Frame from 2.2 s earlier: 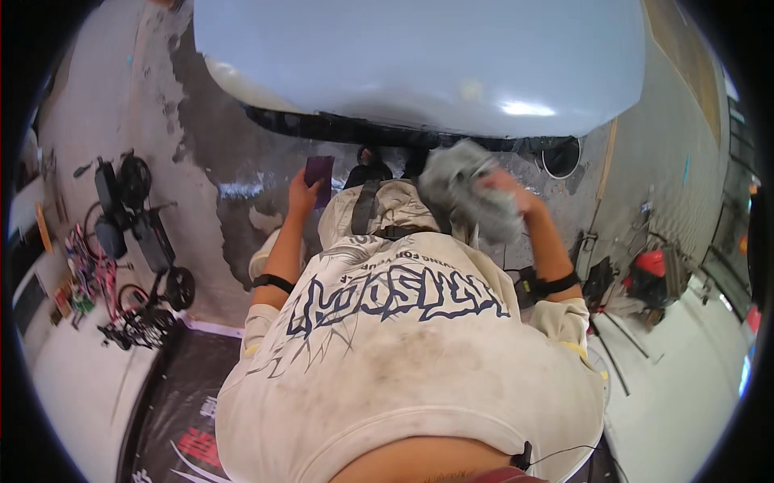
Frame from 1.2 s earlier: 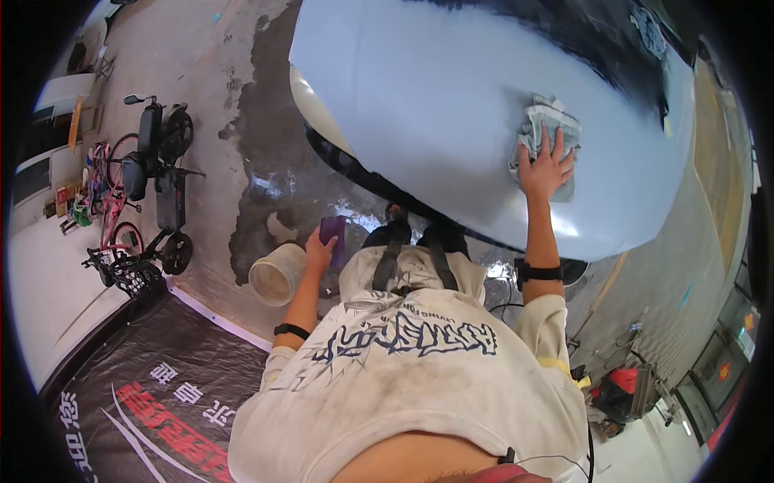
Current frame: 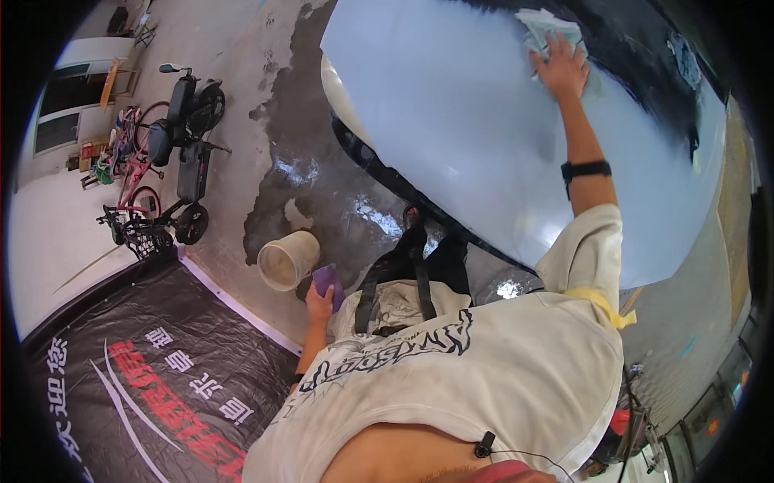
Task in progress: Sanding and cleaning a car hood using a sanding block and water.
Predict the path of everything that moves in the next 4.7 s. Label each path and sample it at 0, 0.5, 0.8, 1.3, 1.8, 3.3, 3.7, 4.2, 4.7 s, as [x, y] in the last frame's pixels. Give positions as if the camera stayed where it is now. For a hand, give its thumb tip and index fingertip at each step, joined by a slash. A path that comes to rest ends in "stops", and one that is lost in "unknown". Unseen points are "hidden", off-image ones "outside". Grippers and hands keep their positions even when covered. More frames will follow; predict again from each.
light grey wiping cloth: [551, 39] [496, 179] [424, 172] [599, 255] [588, 253] [545, 338] [559, 375] [573, 394] [593, 414]
purple sandpaper sheet: [328, 286] [328, 280] [318, 293] [313, 237] [328, 222] [478, 293] [438, 311] [509, 342] [595, 334]
left hand: [332, 287]/[322, 278] [332, 277]/[321, 268] [321, 292]/[311, 284] [318, 236]/[313, 224] [335, 221]/[334, 210] [476, 301]/[477, 289] [440, 318]/[437, 304] [507, 347]/[510, 336] [594, 339]/[593, 331]
right hand: [533, 54]/[546, 32] [486, 213]/[477, 177] [405, 189]/[397, 157] [585, 254]/[609, 254] [572, 238]/[600, 243] [557, 334]/[553, 326] [572, 382]/[571, 368] [584, 398]/[585, 386] [599, 418]/[600, 413]

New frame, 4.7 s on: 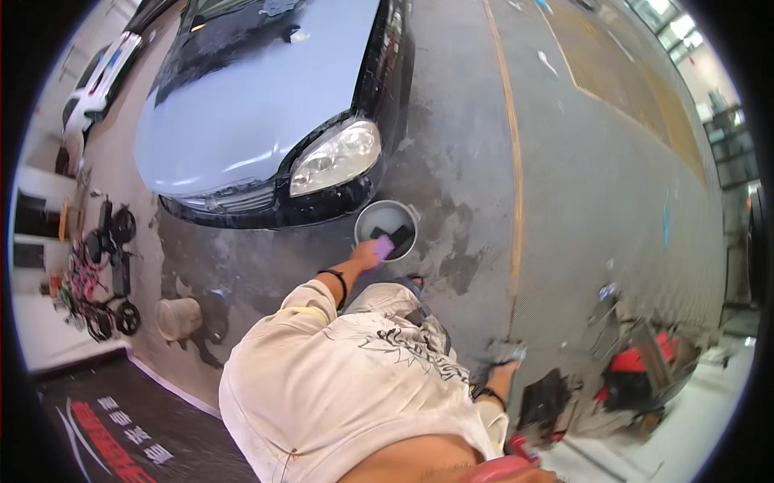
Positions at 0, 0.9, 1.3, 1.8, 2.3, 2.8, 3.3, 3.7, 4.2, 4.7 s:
light grey wiping cloth: [504, 354] [537, 137] [394, 52] outside outside [316, 76] [325, 52] [332, 123] [316, 14] [305, 35]
purple sandpaper sheet: [382, 248] [394, 230] [394, 196] [421, 199] [433, 177] [390, 173] [458, 158] [452, 148] [427, 172] [406, 172]
left hand: [381, 253]/[379, 247] [397, 227]/[380, 227] [395, 189]/[386, 197] [423, 190]/[415, 201] [437, 173]/[435, 180] [391, 166]/[385, 173] [459, 154]/[457, 162] [448, 147]/[448, 152] [426, 169]/[424, 176] [406, 166]/[401, 174]
right hand: [523, 355]/[514, 346] [532, 114]/[527, 122] [394, 50]/[394, 45] outside outside [332, 87]/[308, 84] [352, 51]/[326, 56] [354, 121]/[339, 132] [328, 18]/[310, 13] [314, 39]/[296, 34]

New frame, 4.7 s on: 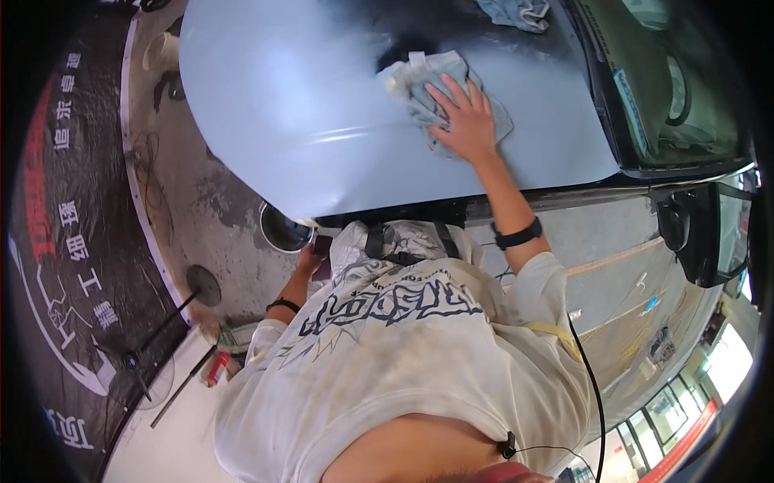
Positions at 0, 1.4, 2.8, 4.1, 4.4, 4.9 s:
light grey wiping cloth: [443, 99] [537, 88] [354, 170] [268, 169] [347, 82] [250, 121]
purple sandpaper sheet: [322, 256] hidden [375, 309] [343, 275] [325, 253] [325, 298]
left hand: [326, 256]/[321, 250] [317, 253]/[312, 247] [375, 304]/[370, 306] [342, 271]/[338, 273] [326, 250]/[322, 250] [328, 290]/[321, 290]
right hand: [437, 118]/[439, 84] [530, 87]/[546, 62] [350, 208]/[317, 184] [257, 181]/[244, 175] [317, 115]/[304, 87] [243, 151]/[227, 135]

